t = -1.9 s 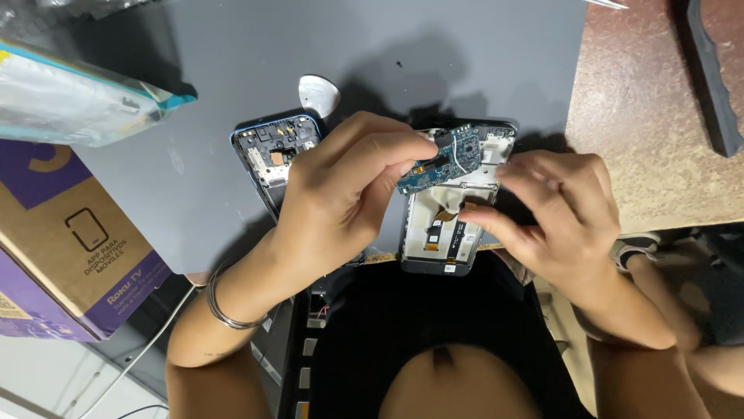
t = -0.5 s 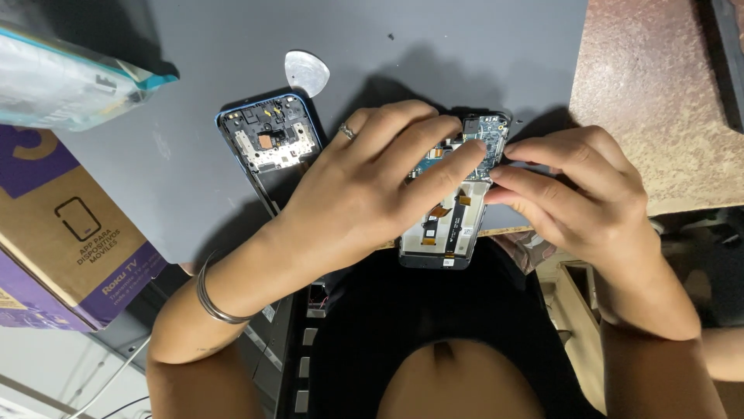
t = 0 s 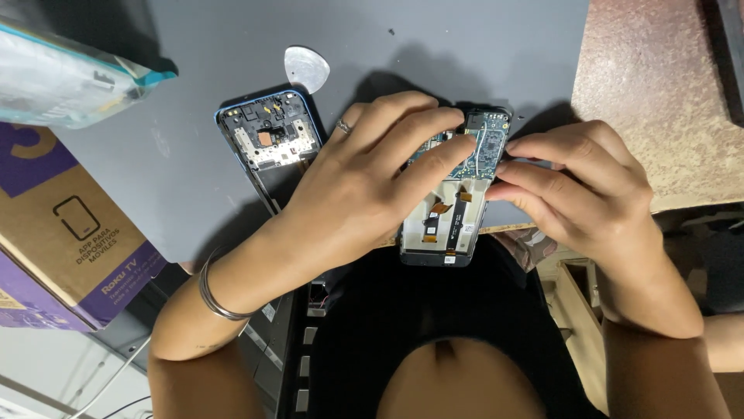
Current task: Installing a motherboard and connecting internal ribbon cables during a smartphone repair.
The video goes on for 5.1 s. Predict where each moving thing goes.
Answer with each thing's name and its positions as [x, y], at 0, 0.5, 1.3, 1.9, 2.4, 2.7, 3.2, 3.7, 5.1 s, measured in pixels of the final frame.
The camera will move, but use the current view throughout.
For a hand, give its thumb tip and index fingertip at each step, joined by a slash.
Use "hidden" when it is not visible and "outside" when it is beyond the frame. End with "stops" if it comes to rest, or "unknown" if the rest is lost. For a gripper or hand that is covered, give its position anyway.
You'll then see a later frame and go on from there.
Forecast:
blue phone motherboard: [463, 147] [468, 146] [464, 149] [458, 206] [454, 258] [451, 248] [479, 241] [476, 245] [469, 282]
left hand: [417, 152]/[464, 138] [440, 156]/[459, 144] [448, 163]/[455, 154] [411, 227]/[439, 193] [413, 261]/[447, 241] [424, 284]/[445, 231] [405, 276]/[431, 234] [437, 271]/[447, 238] [425, 316]/[440, 314]
right hand: [488, 193]/[502, 166] [486, 191]/[502, 164] [484, 191]/[501, 165] [512, 204]/[554, 165] [495, 267]/[490, 245] [467, 270]/[487, 250] [495, 253]/[556, 225] [491, 259]/[511, 250] [476, 253]/[488, 228]

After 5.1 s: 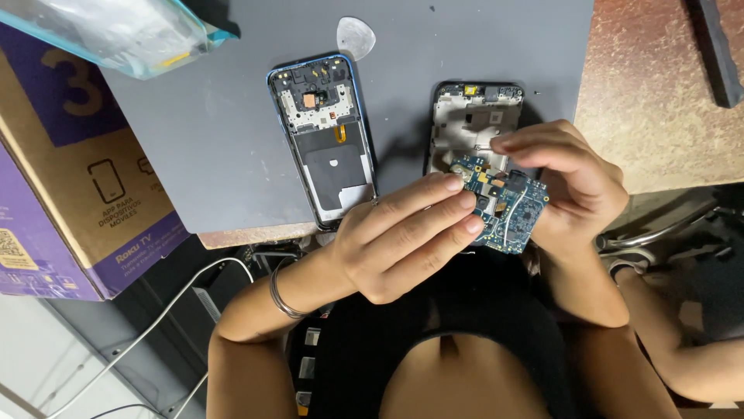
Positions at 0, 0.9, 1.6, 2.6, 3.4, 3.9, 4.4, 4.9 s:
blue phone motherboard: [498, 204] [474, 162] [486, 102] [500, 101] [501, 107] [502, 106] [493, 108] [495, 108]
left hand: [458, 230]/[474, 221] [457, 182]/[461, 177] [461, 146]/[476, 119] [489, 116]/[489, 74] [478, 115]/[496, 67] [462, 104]/[509, 76] [491, 121]/[493, 80] [498, 121]/[491, 85]
right hand: [501, 183]/[511, 164] [540, 216]/[533, 207] [478, 197]/[507, 161] [489, 173]/[505, 154] [490, 175]/[508, 154] [490, 175]/[509, 154] [486, 175]/[510, 153] [482, 165]/[503, 136]

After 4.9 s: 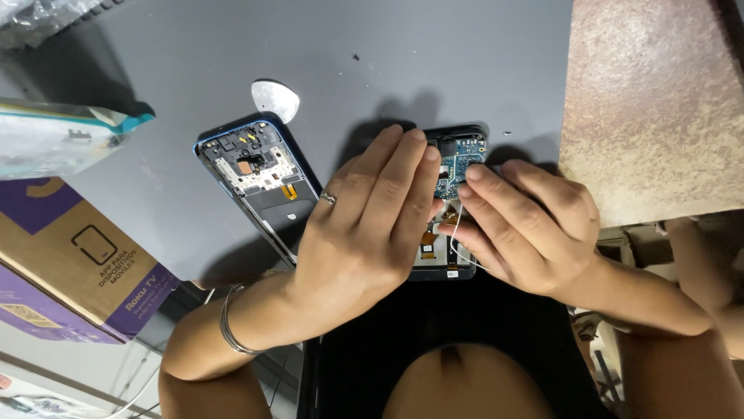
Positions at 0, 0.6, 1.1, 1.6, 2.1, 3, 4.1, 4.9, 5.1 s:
blue phone motherboard: [448, 168] [450, 165] [457, 165] [466, 168] [448, 165] [443, 206] [424, 199] stops
left hand: [442, 200]/[432, 153] [419, 184]/[445, 156] [445, 184]/[451, 155] [446, 195]/[455, 158] [430, 191]/[434, 170] [418, 243]/[425, 228] [399, 234]/[409, 227] [398, 228]/[399, 237] [405, 226]/[405, 233]
right hand: [444, 225]/[466, 189] [459, 212]/[478, 187] [491, 212]/[502, 207] [510, 203]/[525, 197] [464, 204]/[470, 167] [479, 207]/[481, 196] [469, 229]/[456, 229] [468, 222]/[453, 225] [465, 220]/[452, 226]

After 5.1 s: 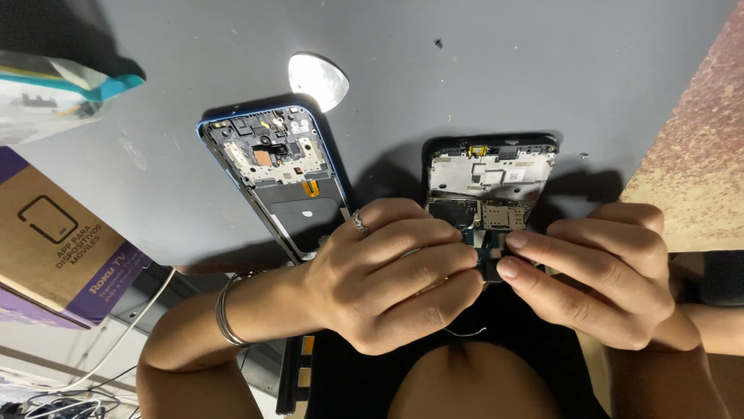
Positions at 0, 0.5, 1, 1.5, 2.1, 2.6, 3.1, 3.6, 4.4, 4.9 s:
blue phone motherboard: [478, 232] [479, 231] [477, 241] [478, 184] [471, 185] [465, 182] [470, 179] [483, 172] [474, 173] [482, 178]
left hand: [472, 275]/[464, 278] [471, 274]/[470, 273] [435, 272]/[436, 260] [421, 178]/[429, 180] [441, 203]/[445, 179] [437, 221]/[437, 174] [427, 204]/[461, 162] [441, 193]/[467, 163] [432, 193]/[456, 174] [439, 192]/[465, 162]
right hand: [515, 255]/[502, 261] [516, 255]/[506, 262] [524, 260]/[529, 258] [531, 178]/[548, 157] [522, 181]/[533, 154] [496, 193]/[519, 148] [490, 206]/[531, 164] [497, 198]/[538, 168] [476, 212]/[532, 156] [476, 216]/[530, 169]

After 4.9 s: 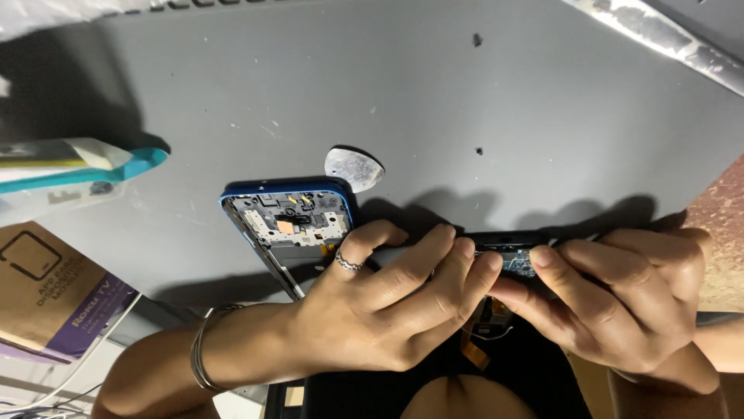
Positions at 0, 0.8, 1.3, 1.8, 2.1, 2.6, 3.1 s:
blue phone motherboard: [501, 262] [498, 271] [515, 279] [499, 287] [493, 293] [497, 285] [494, 287]
metal tweezers: [672, 40] [719, 27] [732, 24] [725, 226] [645, 301] [570, 301] [629, 219]
left hand: [467, 286]/[492, 258] [478, 275]/[499, 258] [472, 286]/[506, 270] [455, 297]/[491, 274] [443, 302]/[486, 277] [450, 308]/[484, 274] [450, 305]/[486, 275]
right hand: [487, 283]/[543, 251] [523, 236]/[546, 240] [691, 145]/[679, 119] [647, 242]/[669, 213] [625, 315]/[613, 289] [597, 378]/[581, 342] [645, 230]/[597, 206]

